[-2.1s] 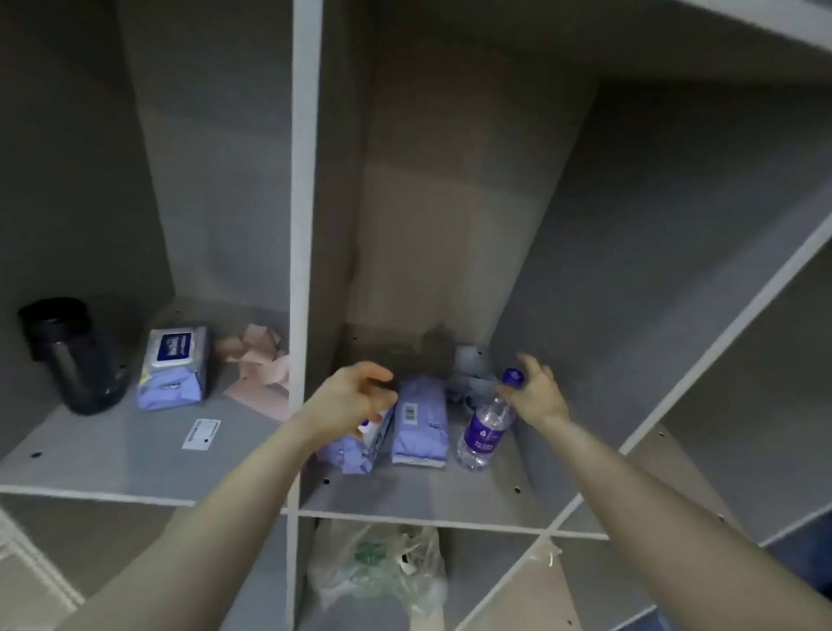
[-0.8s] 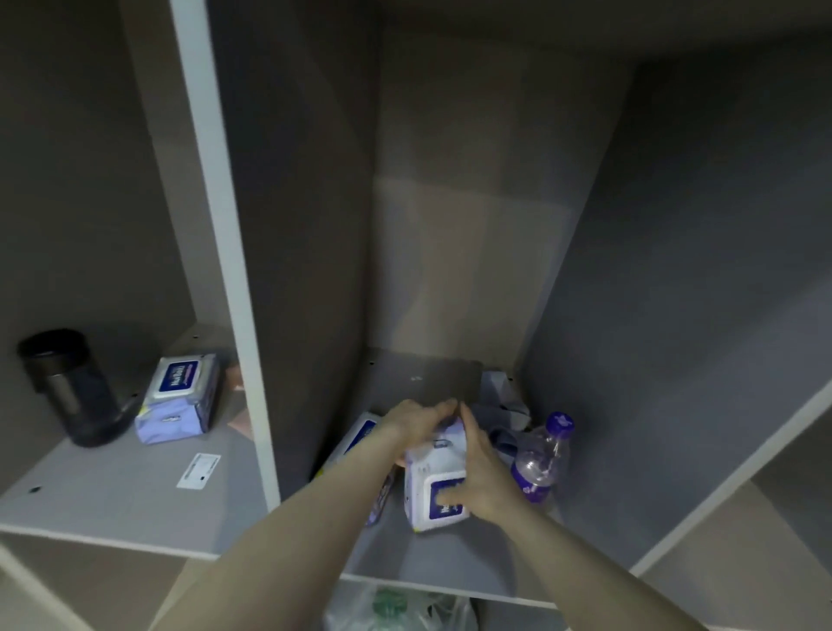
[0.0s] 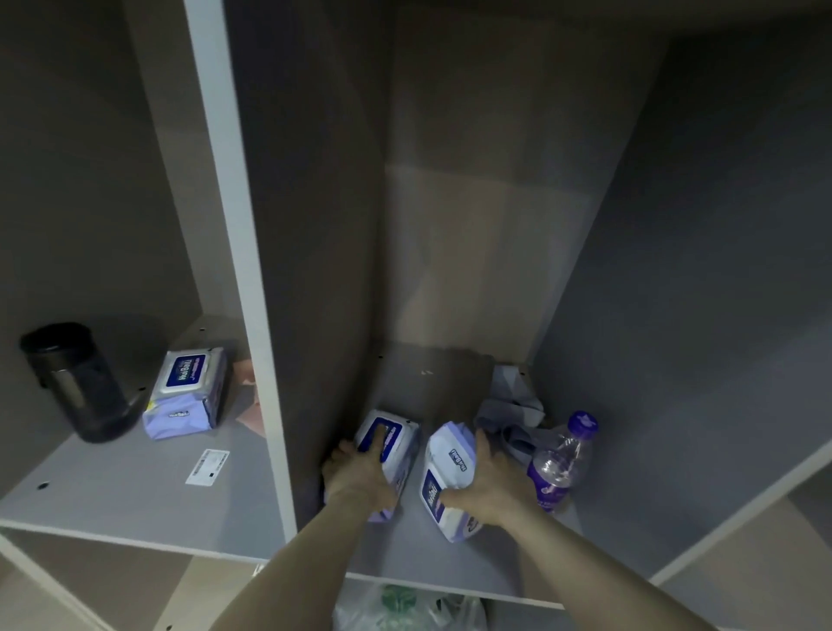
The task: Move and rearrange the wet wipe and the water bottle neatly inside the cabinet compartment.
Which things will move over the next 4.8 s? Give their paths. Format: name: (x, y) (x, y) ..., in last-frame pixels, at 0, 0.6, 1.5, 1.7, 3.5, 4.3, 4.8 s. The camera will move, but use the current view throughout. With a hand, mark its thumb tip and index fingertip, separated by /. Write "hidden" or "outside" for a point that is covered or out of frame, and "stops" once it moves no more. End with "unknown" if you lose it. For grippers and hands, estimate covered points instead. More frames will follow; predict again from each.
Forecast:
purple wet wipe pack: (385, 459) (385, 484) (368, 480) (367, 495) hidden hidden hidden
purple wet wipe pack: (186, 392) (186, 392) (186, 392) (186, 392) (192, 421) (190, 422) (184, 421)
left hand: (389, 497)/(373, 432) (413, 414)/(389, 425) (381, 485)/(405, 389) (397, 476)/(415, 401) (121, 424)/(160, 370) (115, 421)/(155, 369) (95, 412)/(141, 343)
right hand: (441, 494)/(473, 435) (446, 484)/(467, 411) (432, 492)/(464, 396) (422, 493)/(448, 402) (120, 345)/(178, 343) (134, 424)/(164, 372) (108, 436)/(166, 352)

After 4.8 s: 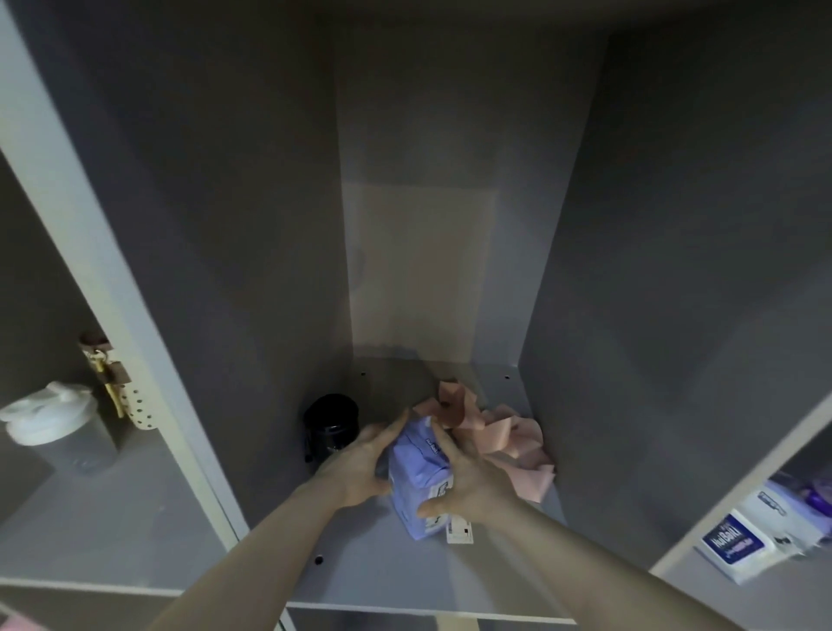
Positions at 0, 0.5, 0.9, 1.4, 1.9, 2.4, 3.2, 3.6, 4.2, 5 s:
clear water bottle with purple cap and label: (819, 494) (819, 494) (819, 494) (819, 494) (819, 494) outside (353, 559) (326, 501) (323, 507) (312, 486)
purple wet wipe pack: (420, 477) (425, 479) (424, 478) (424, 478) (424, 478) (424, 478) (424, 478) (418, 479) (422, 479) (438, 491)
left hand: (394, 486)/(405, 409) (392, 481)/(386, 384) (419, 544)/(381, 419) outside/(599, 501) outside outside (401, 542)/(372, 489) (343, 479)/(311, 429) (305, 500)/(302, 427) (445, 502)/(433, 420)
right hand: (418, 511)/(431, 415) (428, 514)/(457, 409) (507, 599)/(539, 485) outside outside outside (424, 522)/(407, 422) (420, 505)/(419, 464) (436, 534)/(418, 483) (465, 507)/(458, 461)

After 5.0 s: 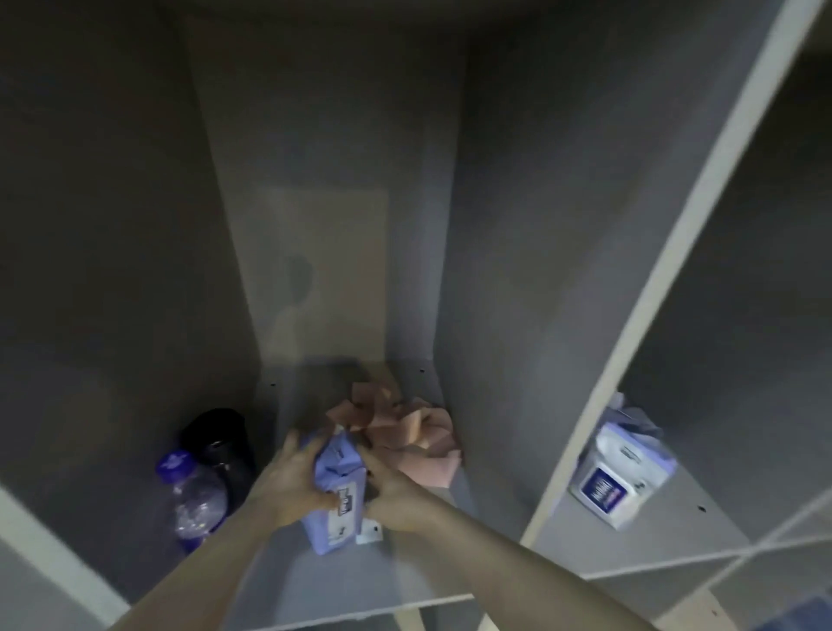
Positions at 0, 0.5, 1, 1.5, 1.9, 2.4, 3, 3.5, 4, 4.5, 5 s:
purple wet wipe pack: (620, 475) (620, 475) (620, 475) (620, 475) (620, 475) (620, 475) (620, 475) (620, 475) (620, 475) (621, 476) (630, 507)
purple wet wipe pack: (574, 492) (574, 492) (574, 492) (583, 490) (589, 488) (595, 487) (621, 526) (589, 515) (588, 493) (578, 497) (583, 499)
purple wet wipe pack: (337, 494) outside (696, 570) (606, 497) (614, 505) (609, 512) (542, 505) (543, 506) (545, 500) (533, 503) (540, 497)
left hand: (339, 504)/(331, 423) (526, 604)/(520, 549) outside/(639, 502) (644, 551)/(575, 467) (643, 560)/(611, 476) (656, 567)/(593, 489) (571, 545)/(531, 485) (599, 560)/(551, 487) (625, 559)/(587, 494) (595, 623)/(582, 533) (580, 561)/(589, 493)
right hand: (363, 505)/(360, 460) outside/(486, 557) (712, 588)/(671, 520) (613, 451)/(603, 468) (551, 473)/(521, 441) (603, 512)/(609, 463) (632, 563)/(650, 517) (588, 575)/(610, 555) (618, 573)/(604, 534) (641, 487)/(651, 427) (657, 568)/(667, 507)

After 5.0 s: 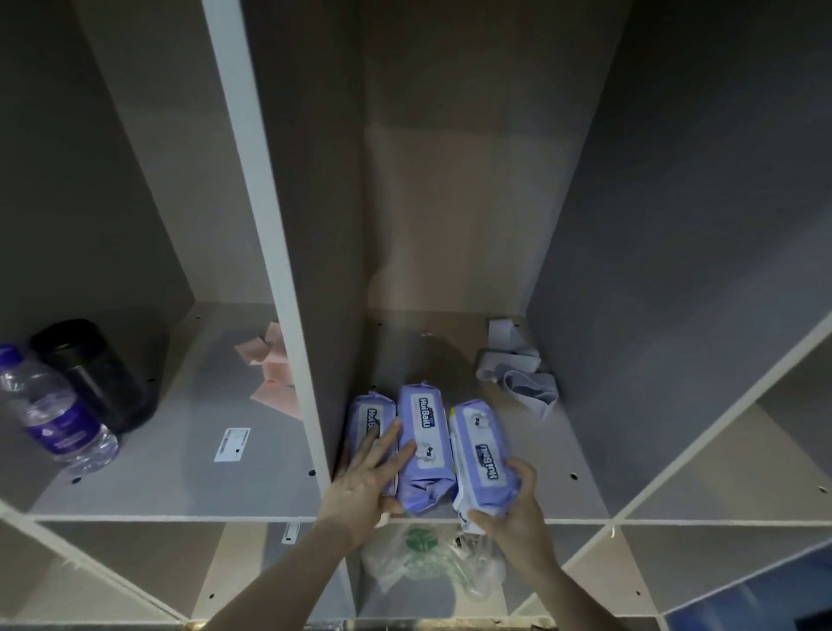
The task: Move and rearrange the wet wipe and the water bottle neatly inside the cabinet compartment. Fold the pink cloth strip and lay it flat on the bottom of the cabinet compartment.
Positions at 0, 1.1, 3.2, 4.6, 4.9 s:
purple wet wipe pack: (481, 461) (473, 445) hidden (199, 518) (199, 518)
purple wet wipe pack: (424, 445) (422, 456) hidden (179, 512) (179, 512)
purple wet wipe pack: (372, 436) (371, 435) hidden (172, 505) (172, 505)
pink cloth strip: (273, 367) (273, 367) (278, 361) (75, 361) (55, 331)
left hand: (400, 500)/(419, 438) (409, 528)/(425, 473) (167, 372)/(172, 341) (19, 236)/(62, 251) (37, 230)/(57, 227)
right hand: (464, 514)/(499, 462) (425, 534)/(428, 452) (274, 345)/(282, 357) (65, 252)/(33, 216) (55, 223)/(56, 233)

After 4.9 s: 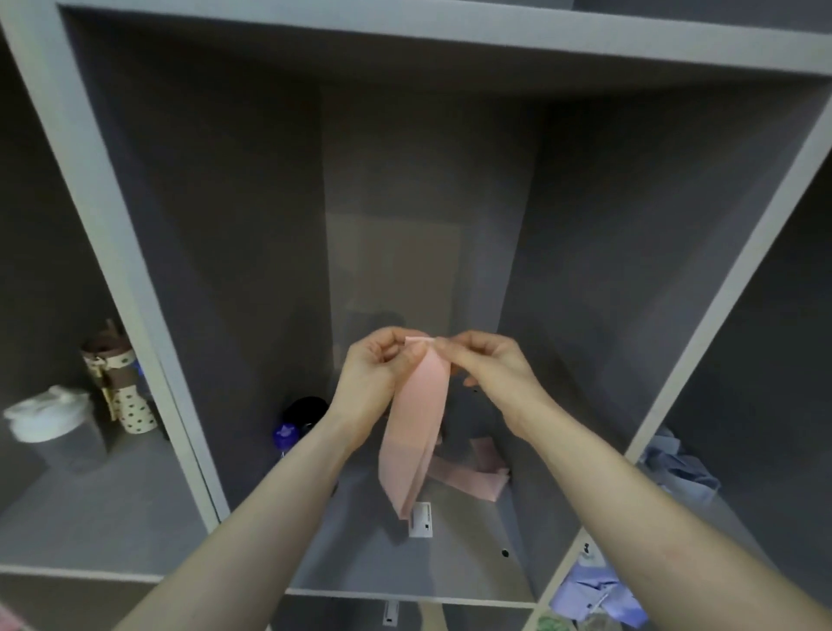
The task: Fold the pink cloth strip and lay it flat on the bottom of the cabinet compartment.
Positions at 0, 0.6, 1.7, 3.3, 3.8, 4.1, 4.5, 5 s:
pink cloth strip: (415, 425) (386, 377) (385, 400) (384, 371) (351, 348) (346, 348) (386, 372) (398, 366)
pink cloth strip: (468, 477) (455, 470) (425, 430) (384, 377) (355, 360) (349, 360) (389, 380) (400, 371)
pink cloth strip: hidden (422, 409) (422, 409) (422, 409) (426, 377) (429, 356) (433, 326) (452, 349)
left hand: (421, 345)/(427, 341) (388, 319)/(394, 322) (390, 330)/(393, 331) (384, 292)/(393, 302) (352, 276)/(361, 286) (348, 278)/(358, 286) (393, 304)/(404, 312) (383, 287)/(404, 286)
right hand: (437, 340)/(434, 347) (422, 449)/(419, 435) (440, 344)/(434, 346) (438, 328)/(437, 324) unknown

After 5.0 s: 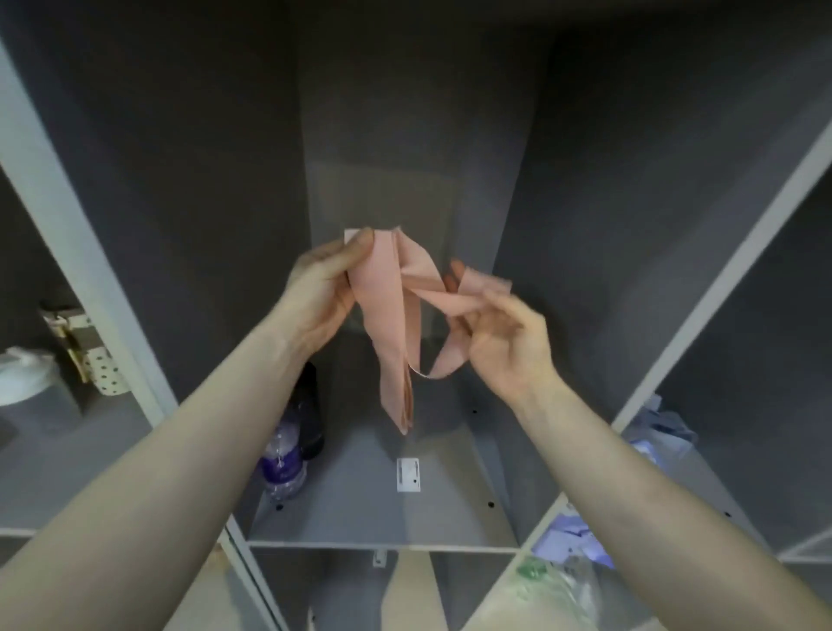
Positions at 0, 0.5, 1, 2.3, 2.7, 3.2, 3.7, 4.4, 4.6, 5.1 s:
pink cloth strip: (386, 325) (346, 423) (364, 321) (413, 310) (455, 341) (437, 325) (457, 349) (677, 390) (755, 456) outside
pink cloth strip: (389, 330) (348, 428) (364, 324) (413, 312) (457, 342) (440, 325) (460, 350) (677, 390) (755, 456) outside
pink cloth strip: (446, 306) (455, 311) (465, 293) (483, 340) (457, 334) (453, 316) (469, 343) (692, 392) (795, 477) outside
left hand: (370, 238)/(392, 237) (355, 309)/(374, 316) (374, 251)/(386, 253) (440, 220)/(451, 224) (448, 218)/(474, 230) (462, 216)/(477, 224) (478, 207)/(499, 227) (745, 358)/(738, 308) outside outside
right hand: (475, 289)/(456, 269) (546, 211)/(507, 217) (470, 233)/(463, 223) (478, 248)/(493, 245) (459, 238)/(486, 238) (456, 235)/(481, 240) (467, 233)/(468, 221) (720, 176)/(721, 191) outside unknown

